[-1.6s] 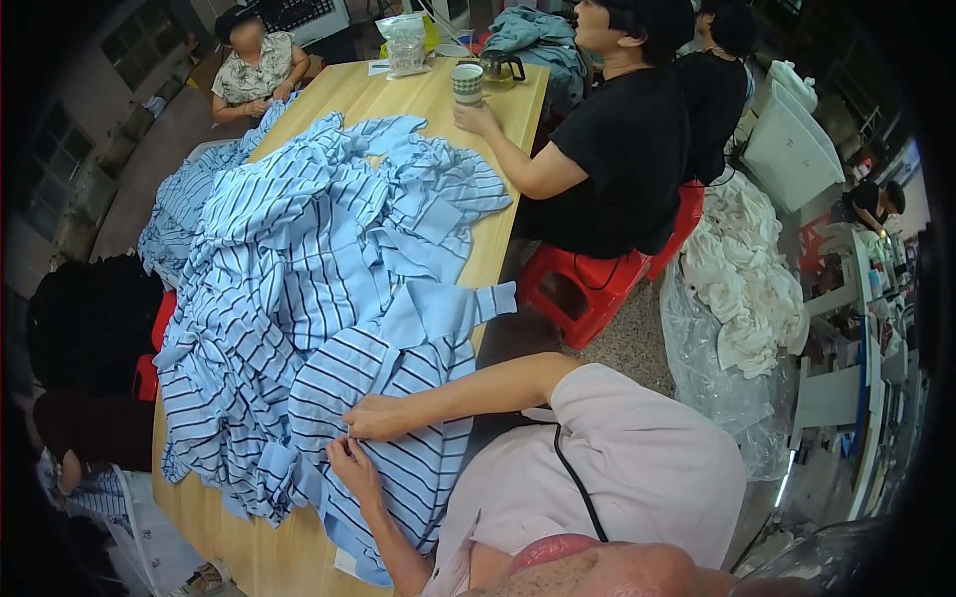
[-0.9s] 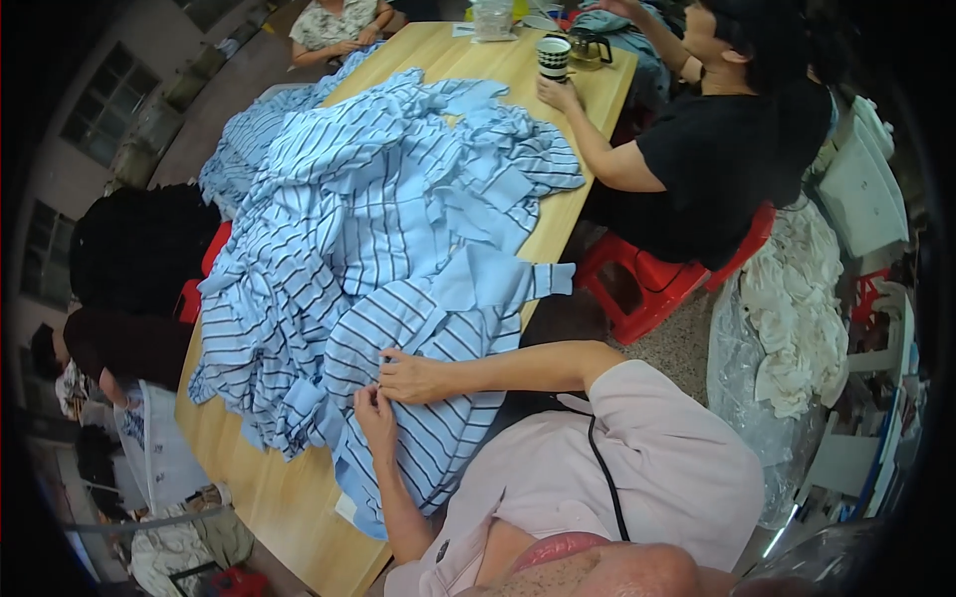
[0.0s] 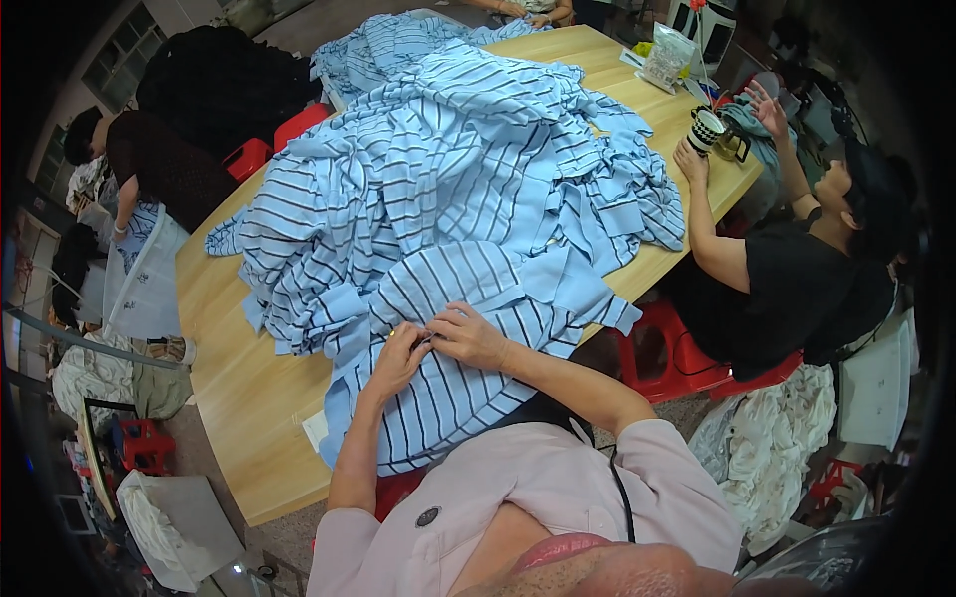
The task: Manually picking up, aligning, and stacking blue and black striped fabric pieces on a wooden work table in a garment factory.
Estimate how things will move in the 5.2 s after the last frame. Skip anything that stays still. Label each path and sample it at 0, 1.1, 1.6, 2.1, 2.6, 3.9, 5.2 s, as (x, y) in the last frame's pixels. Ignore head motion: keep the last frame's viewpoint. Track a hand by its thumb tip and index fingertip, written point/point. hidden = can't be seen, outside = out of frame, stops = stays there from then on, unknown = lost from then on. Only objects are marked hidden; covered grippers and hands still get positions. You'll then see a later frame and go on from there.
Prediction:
left hand: (429, 346)/(426, 338) (427, 342)/(424, 341) (439, 346)/(438, 335) (450, 326)/(449, 320) (454, 320)/(449, 319) (436, 330)/(437, 332) (437, 337)/(439, 333)
right hand: (443, 348)/(438, 341) (443, 341)/(444, 339) (470, 337)/(469, 329) (471, 337)/(460, 325) (469, 336)/(461, 327) (454, 341)/(456, 340) (454, 340)/(457, 335)

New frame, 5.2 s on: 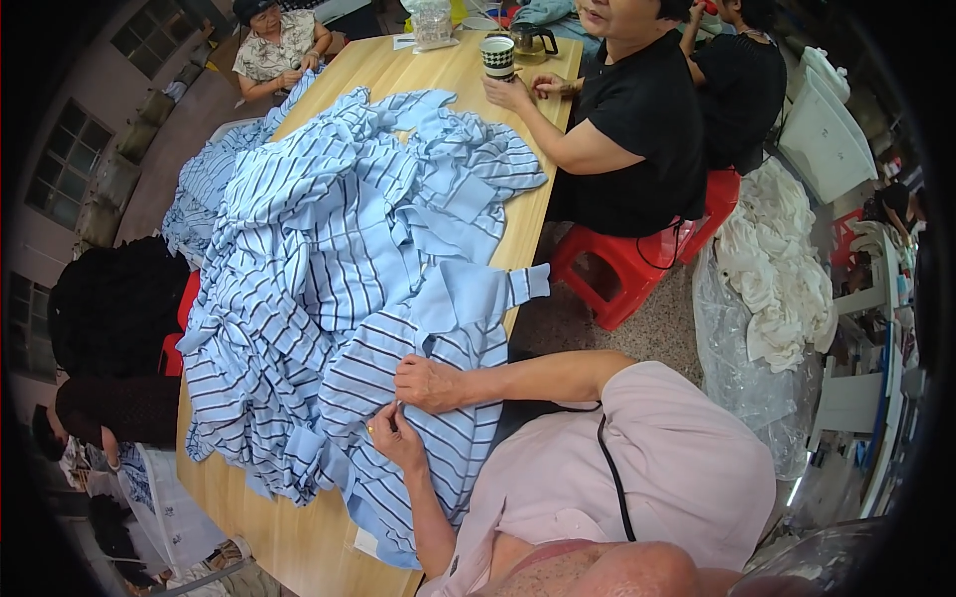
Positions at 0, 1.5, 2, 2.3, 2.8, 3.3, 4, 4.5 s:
left hand: (397, 409)/(395, 405) (406, 377)/(402, 379) (408, 373)/(403, 378) (406, 374)/(402, 382) (413, 378)/(410, 381) (417, 382)/(412, 386) (417, 383)/(412, 384) (397, 385)/(396, 386)
right hand: (410, 403)/(410, 397) (428, 385)/(418, 380) (429, 383)/(416, 379) (428, 381)/(417, 377) (424, 362)/(417, 360) (423, 370)/(414, 361) (425, 376)/(419, 370) (420, 393)/(416, 389)

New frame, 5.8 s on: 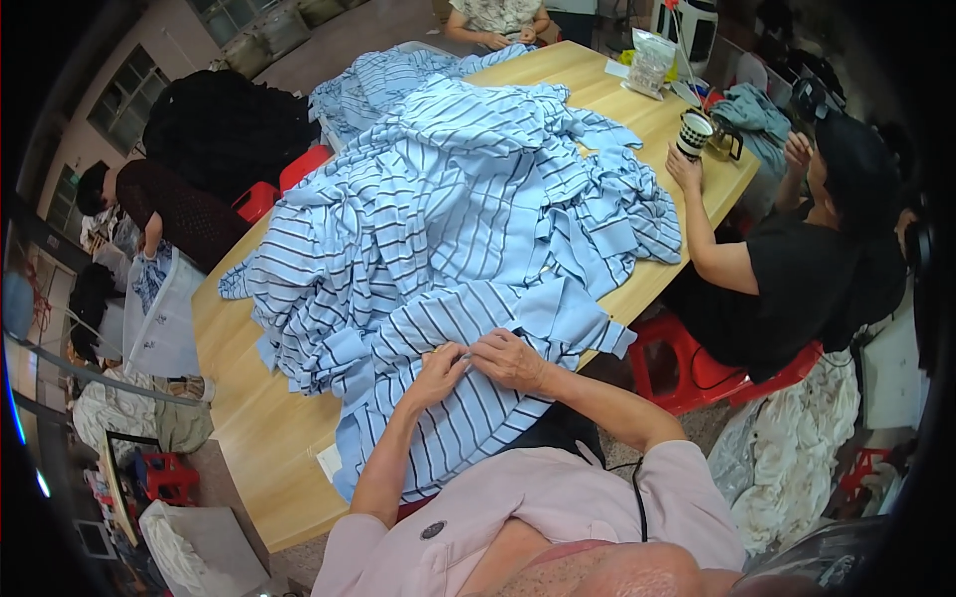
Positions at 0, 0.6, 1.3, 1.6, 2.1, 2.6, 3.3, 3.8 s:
left hand: (467, 362)/(469, 356) (476, 364)/(477, 357) (474, 361)/(471, 357) (473, 357)/(469, 355) (476, 371)/(473, 367) (487, 371)/(476, 368) (497, 359)/(492, 351) (495, 346)/(491, 343)
right hand: (484, 370)/(481, 363) (487, 365)/(484, 355) (486, 365)/(491, 358) (485, 362)/(491, 354) (493, 365)/(493, 362) (524, 359)/(523, 348) (515, 359)/(509, 349) (515, 352)/(507, 346)

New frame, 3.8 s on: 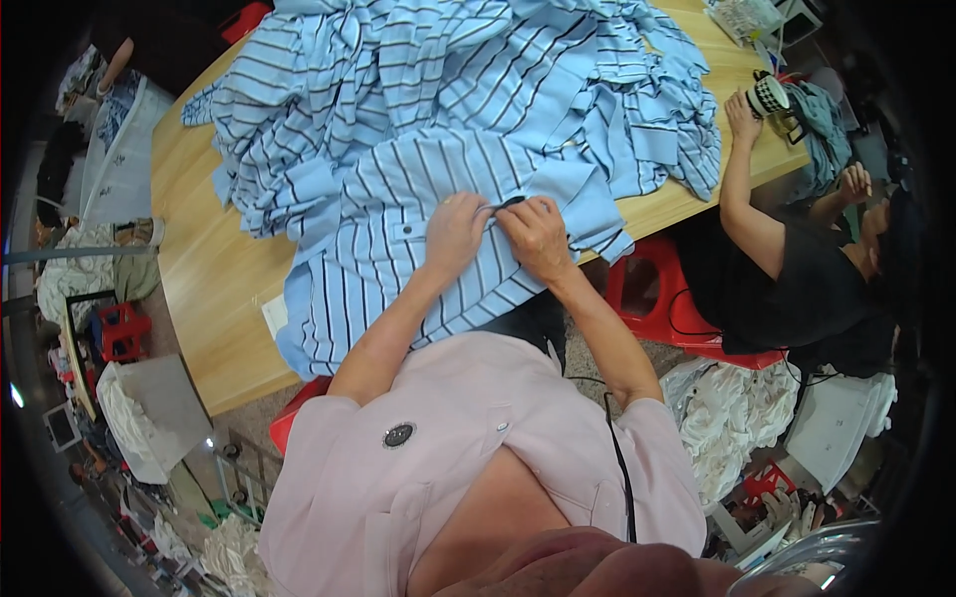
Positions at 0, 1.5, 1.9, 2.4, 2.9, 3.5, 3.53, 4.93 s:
right hand: (509, 226)/(503, 216) (509, 228)/(502, 218) (508, 230)/(502, 221) (507, 230)/(500, 221) (509, 234)/(503, 225) (504, 238)/(499, 226) (503, 237)/(500, 226) (491, 227)/(485, 206)

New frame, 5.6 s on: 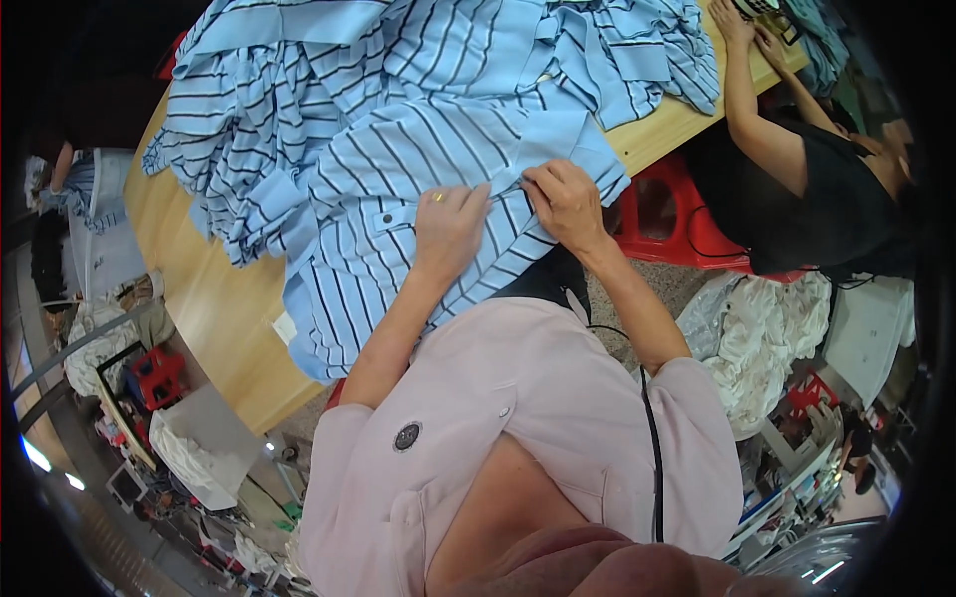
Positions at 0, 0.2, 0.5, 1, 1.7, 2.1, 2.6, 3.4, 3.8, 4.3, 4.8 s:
left hand: (489, 208)/(486, 190) (490, 200)/(477, 191) (503, 187)/(496, 177) (493, 162)/(488, 162) (478, 167)/(477, 164) (473, 161)/(471, 159) (479, 164)/(476, 161) (479, 166)/(477, 169) (478, 165)/(479, 168) (484, 168)/(484, 169) (496, 184)/(494, 176)
right hand: (527, 189)/(530, 182) (537, 189)/(530, 166) (554, 187)/(545, 170) (551, 146)/(554, 144) (503, 185)/(494, 173) (506, 181)/(502, 173) (508, 179)/(504, 172) (500, 188)/(494, 175) (500, 189)/(496, 178) (504, 191)/(496, 176) (513, 195)/(506, 183)

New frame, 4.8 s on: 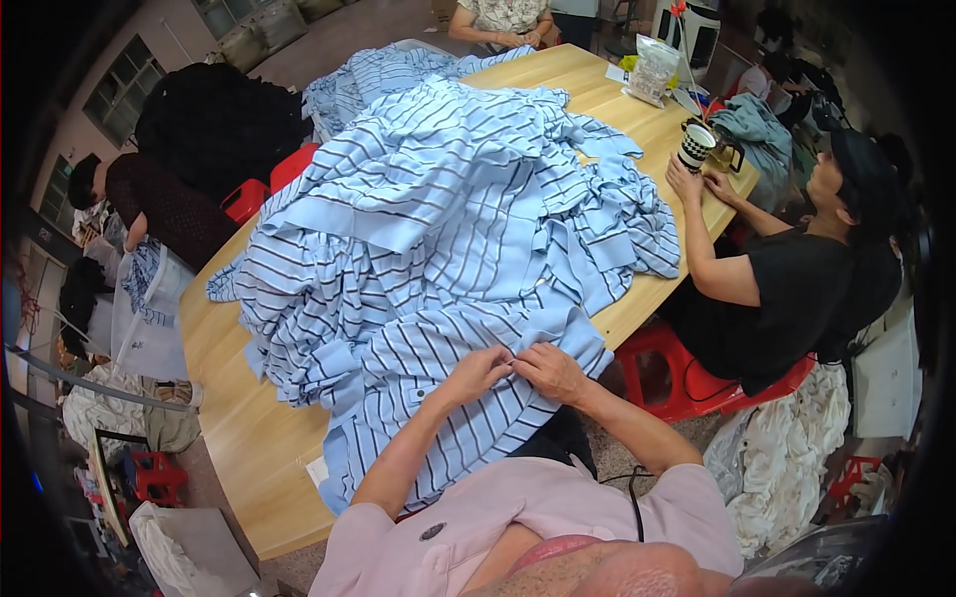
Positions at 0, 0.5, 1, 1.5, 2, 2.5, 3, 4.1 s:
light blue striped polo shirt: (453, 385) (452, 386) (454, 383) (453, 386) (453, 385) (456, 389) (458, 393) (444, 412)
left hand: (510, 370)/(508, 363) (510, 371)/(500, 365) (512, 371)/(509, 365) (510, 372)/(509, 362) (508, 368)/(504, 363) (507, 366)/(501, 368) (510, 395)/(517, 371) (395, 409)/(377, 384)
right hand: (523, 377)/(517, 367) (524, 376)/(523, 370) (524, 373)/(524, 370) (524, 367)/(516, 358) (524, 367)/(519, 361) (523, 365)/(520, 361) (532, 367)/(523, 358) (593, 354)/(584, 326)

